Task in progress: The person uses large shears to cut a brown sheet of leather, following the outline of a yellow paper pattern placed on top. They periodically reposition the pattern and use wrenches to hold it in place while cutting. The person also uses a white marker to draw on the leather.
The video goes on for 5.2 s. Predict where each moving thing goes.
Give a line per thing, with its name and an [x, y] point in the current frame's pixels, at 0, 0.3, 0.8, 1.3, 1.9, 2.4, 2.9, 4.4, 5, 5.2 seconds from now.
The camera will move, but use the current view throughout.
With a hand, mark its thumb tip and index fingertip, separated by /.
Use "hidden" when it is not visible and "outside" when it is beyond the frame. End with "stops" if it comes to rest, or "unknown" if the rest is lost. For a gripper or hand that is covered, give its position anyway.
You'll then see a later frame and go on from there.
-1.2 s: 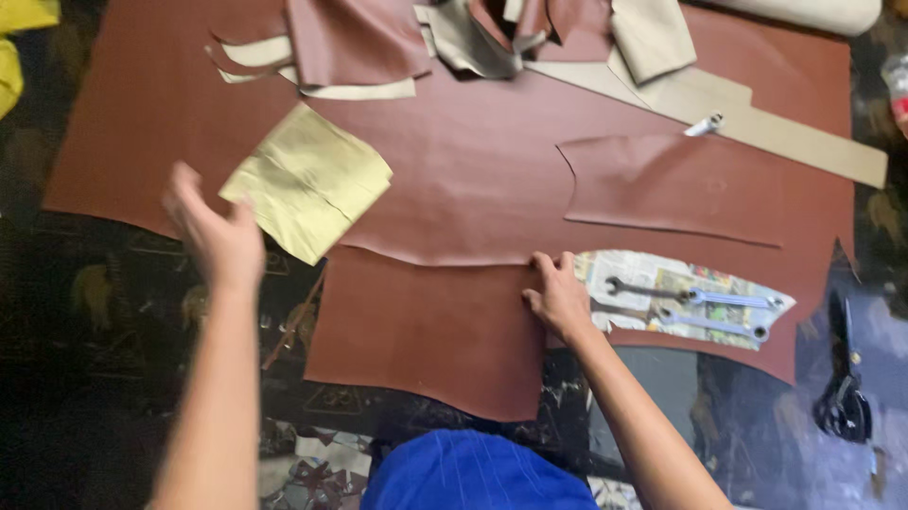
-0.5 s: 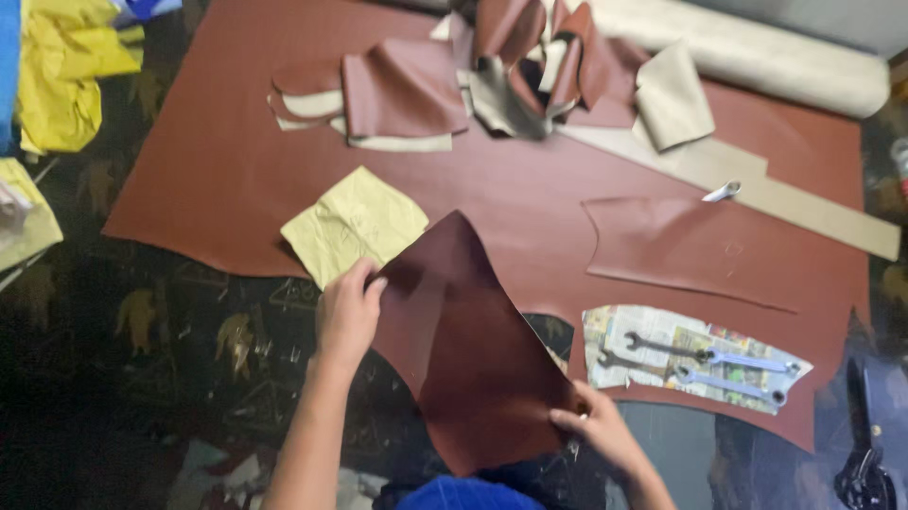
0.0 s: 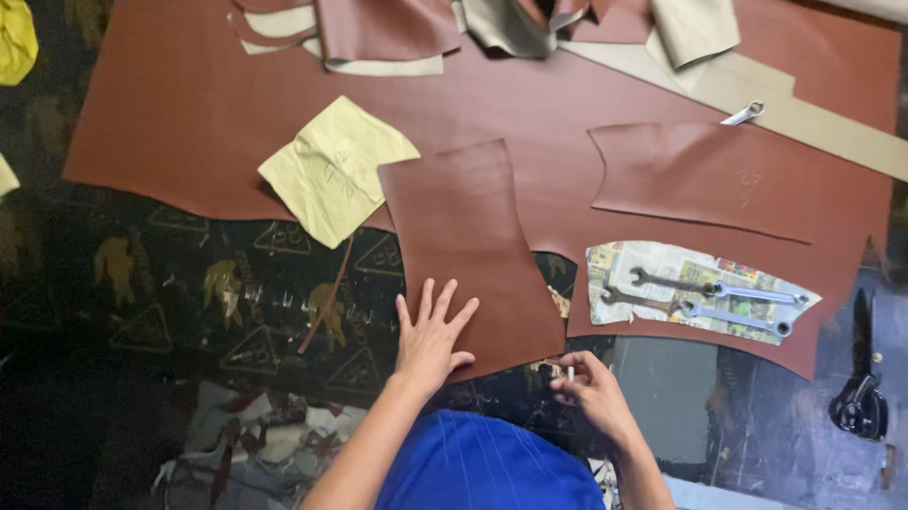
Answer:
small white marker: [570, 373] [511, 369] [477, 345] [481, 336] [500, 349] [482, 334] [494, 350] [524, 393] [514, 363] [502, 366]
left hand: [470, 358]/[474, 299] [469, 372]/[476, 308] [464, 379]/[481, 307] [466, 376]/[481, 306] [468, 376]/[483, 305] [467, 379]/[487, 309] [470, 381]/[489, 311] [482, 363]/[493, 296] [476, 387]/[506, 318] [470, 391]/[505, 323]
right hand: [561, 376]/[563, 363] [504, 358]/[515, 365] [482, 352]/[482, 344] [486, 345]/[482, 340] [503, 349]/[504, 343] [489, 343]/[489, 333] [495, 352]/[496, 349] [526, 397]/[528, 385] [519, 367]/[517, 358] [507, 369]/[509, 364]

